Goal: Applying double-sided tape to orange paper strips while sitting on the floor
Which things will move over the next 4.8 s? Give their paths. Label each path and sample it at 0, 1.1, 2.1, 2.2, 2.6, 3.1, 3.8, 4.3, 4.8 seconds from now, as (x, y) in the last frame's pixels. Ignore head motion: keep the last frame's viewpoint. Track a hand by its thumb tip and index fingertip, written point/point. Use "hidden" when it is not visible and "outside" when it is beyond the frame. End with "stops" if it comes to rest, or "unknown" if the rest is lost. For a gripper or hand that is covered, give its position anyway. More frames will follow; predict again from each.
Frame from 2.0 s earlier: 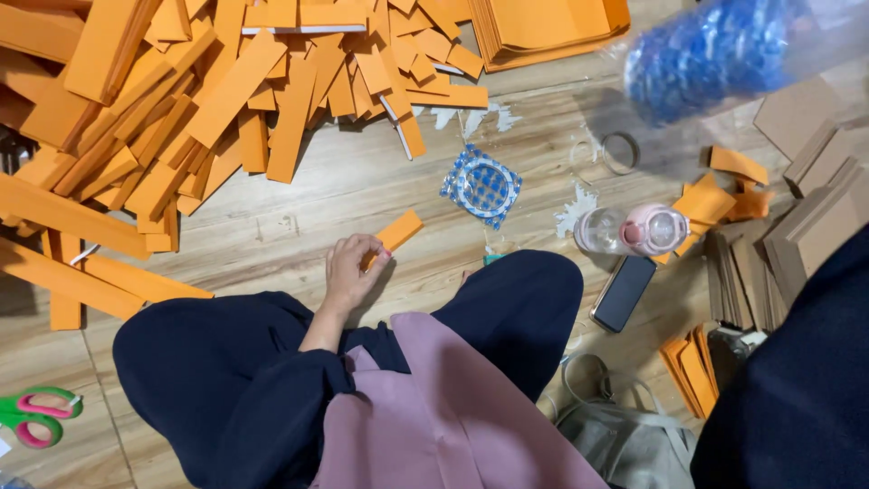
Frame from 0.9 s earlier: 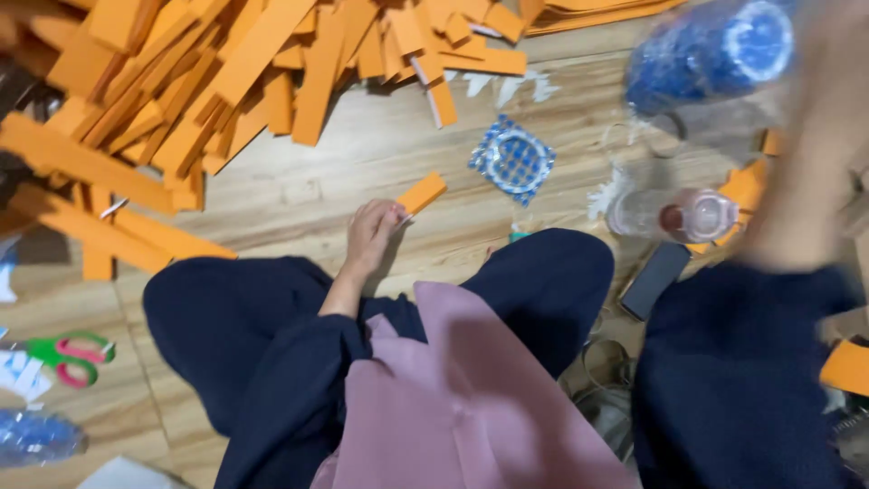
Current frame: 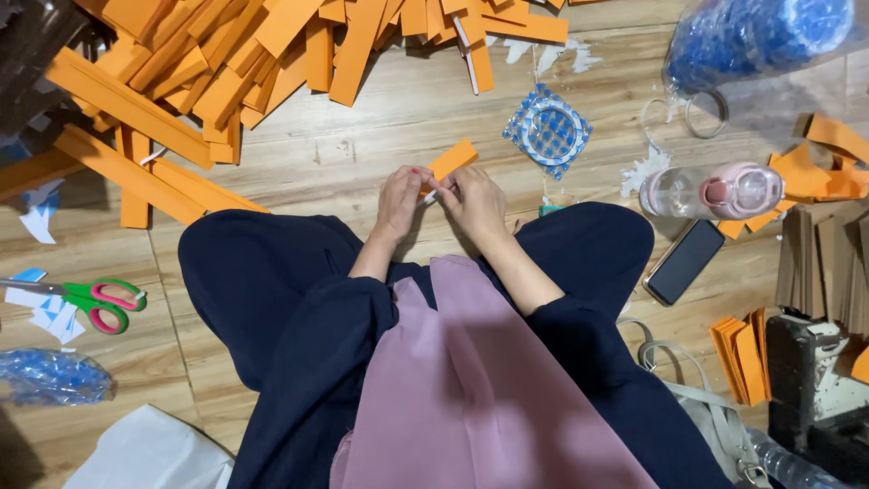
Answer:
orange paper strip: (443, 168) (422, 178) (422, 177) (423, 177) (424, 177) (426, 174) (427, 187) (424, 189) (415, 206)
left hand: (412, 169)/(436, 187) (388, 229)/(405, 184) (386, 228)/(411, 180) (386, 226)/(411, 180) (386, 227)/(411, 181) (400, 209)/(413, 187) (422, 251)/(395, 213) (405, 245)/(374, 211) (406, 241)/(392, 193)
right hand: (440, 193)/(448, 191) (433, 192)/(441, 188) (430, 185)/(438, 185) (429, 186)/(439, 186) (430, 186)/(437, 185) (431, 187)/(440, 186) (461, 185)/(466, 184) (440, 231)/(436, 188) (428, 228)/(421, 200)

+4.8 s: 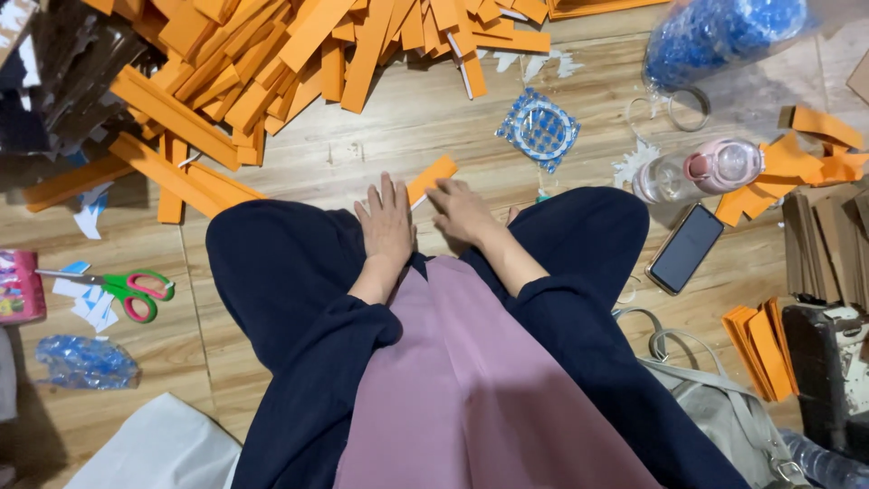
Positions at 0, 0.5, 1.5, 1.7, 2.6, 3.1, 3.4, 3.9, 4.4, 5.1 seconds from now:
orange paper strip: (420, 186) (401, 167) (388, 164) stops
white double-sided tape roll: (539, 130) (532, 131) (425, 201) (420, 195) (399, 201) (408, 201) (409, 187) (500, 105) (415, 177) (392, 197)
blue patterned plastic wrapper: (538, 130) (529, 131) (423, 196) (418, 190) (392, 189) (406, 185) (396, 170) (140, 403) (221, 385) (221, 385)
left hand: (413, 227)/(400, 181) (405, 194)/(392, 150) (417, 192)/(408, 185) (412, 182)/(396, 168) (368, 157)/(380, 164) (390, 160)/(383, 172) (371, 150)/(369, 162) (66, 351)/outside (384, 156)/(401, 168) (351, 158)/(372, 193)
right hand: (434, 218)/(427, 193) (539, 144)/(567, 111) (436, 185)/(434, 174) (424, 182)/(429, 149) (410, 203)/(399, 195) (412, 197)/(408, 189) (420, 167)/(414, 170) (530, 108)/(515, 101) (438, 154)/(420, 166) (413, 168)/(404, 192)

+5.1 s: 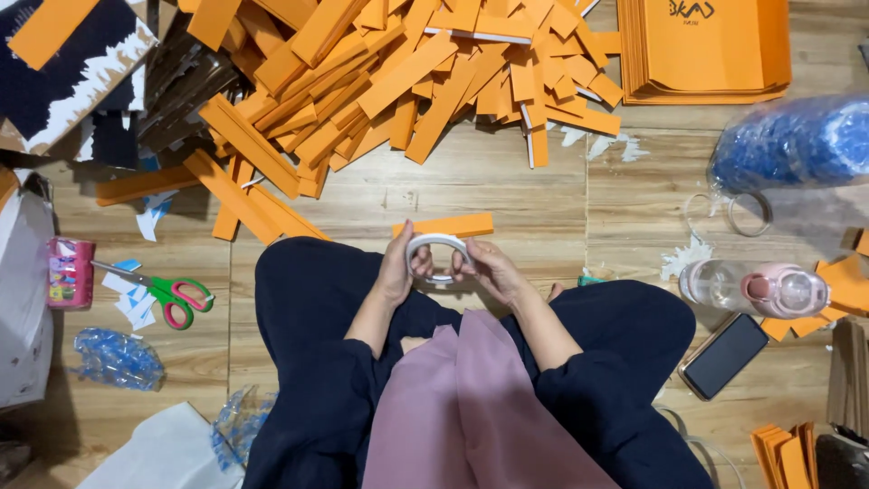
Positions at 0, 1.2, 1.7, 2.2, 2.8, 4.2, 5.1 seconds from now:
white double-sided tape roll: (439, 258) (453, 254) (452, 261) (446, 249) (463, 228) (502, 231) (455, 251)
left hand: (409, 220)/(423, 256) (437, 232)/(443, 250) (441, 238)/(443, 252) (423, 229)/(431, 239) (395, 121)/(354, 49) (441, 239)/(443, 223) (452, 250)/(456, 240)
right hand: (468, 240)/(453, 259) (467, 241)/(461, 257) (458, 246)/(457, 252) (564, 212)/(588, 210) (500, 233)/(484, 257) (525, 223)/(519, 213) (461, 252)/(454, 239)

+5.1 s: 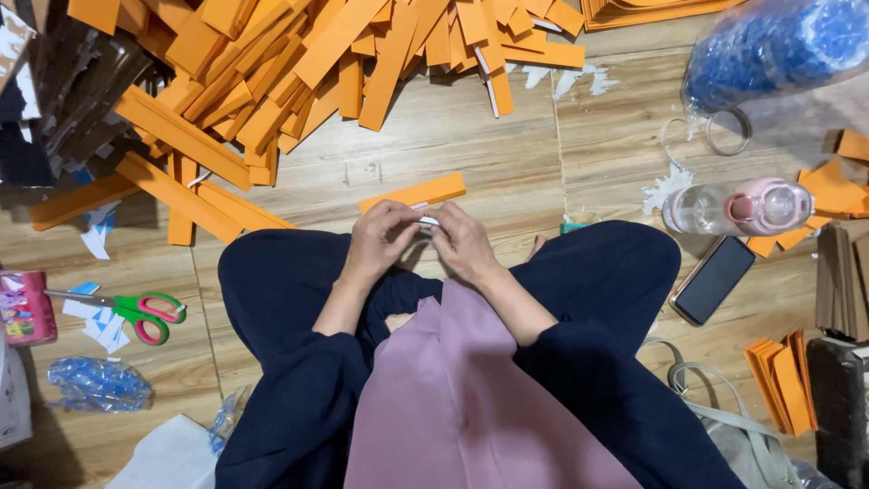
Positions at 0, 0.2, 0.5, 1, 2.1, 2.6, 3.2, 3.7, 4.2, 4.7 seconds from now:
orange paper strip: (411, 194) (411, 194) (411, 194) (411, 194) (414, 200) (418, 200) (419, 202) (413, 207) (413, 206) (368, 142)
white double-sided tape roll: (425, 227) (425, 233) (447, 247) (470, 224) (461, 226) (487, 216) (494, 225) (498, 219) (519, 193) (511, 230)
left hand: (421, 226)/(423, 215) (423, 229)/(422, 223) (426, 247)/(425, 239) (424, 202)/(422, 199) (424, 208)/(421, 202) (424, 204)/(425, 204) (423, 203)/(424, 203) (447, 197)/(450, 188) (456, 217)/(462, 202) (412, 167)/(408, 145)
right hand: (431, 227)/(422, 214) (431, 235)/(419, 221) (437, 239)/(439, 234) (446, 197)/(451, 197) (438, 196)/(444, 199) (458, 192)/(464, 190) (469, 192)/(476, 191) (467, 188)/(473, 189) (464, 183)/(466, 185) (481, 186)/(502, 155)

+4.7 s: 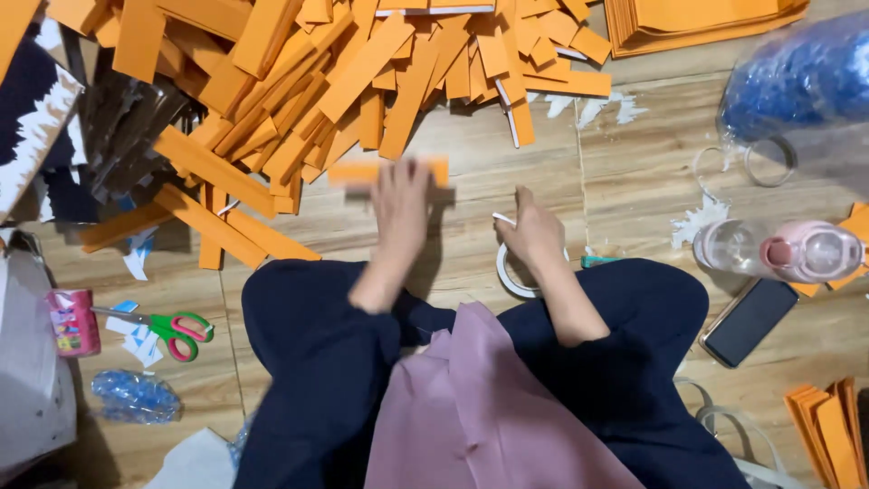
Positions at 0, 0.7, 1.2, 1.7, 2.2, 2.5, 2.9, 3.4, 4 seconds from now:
orange paper strip: (388, 173) (437, 46) stops
white double-sided tape roll: (527, 268) (512, 246) (509, 248) (467, 295) (469, 280) (472, 269) (494, 271) (493, 295) (511, 281)
orange paper strip: hidden hidden (126, 75) (439, 213) (406, 218) (456, 228) (411, 228) (407, 231) (420, 223)
left hand: (429, 203)/(424, 184) (273, 99)/(259, 94) (143, 83)/(126, 95) (451, 230)/(426, 214) (409, 222)/(413, 202) (451, 230)/(443, 199) (431, 238)/(397, 222) (415, 231)/(416, 221) (443, 235)/(450, 213)
right hand: (498, 223)/(520, 191) (488, 214)/(499, 193) (482, 220)/(491, 199) (442, 259)/(451, 262) (459, 239)/(485, 191) (487, 216)/(482, 219) (485, 232)/(484, 219) (461, 263)/(444, 222) (478, 252)/(460, 210)

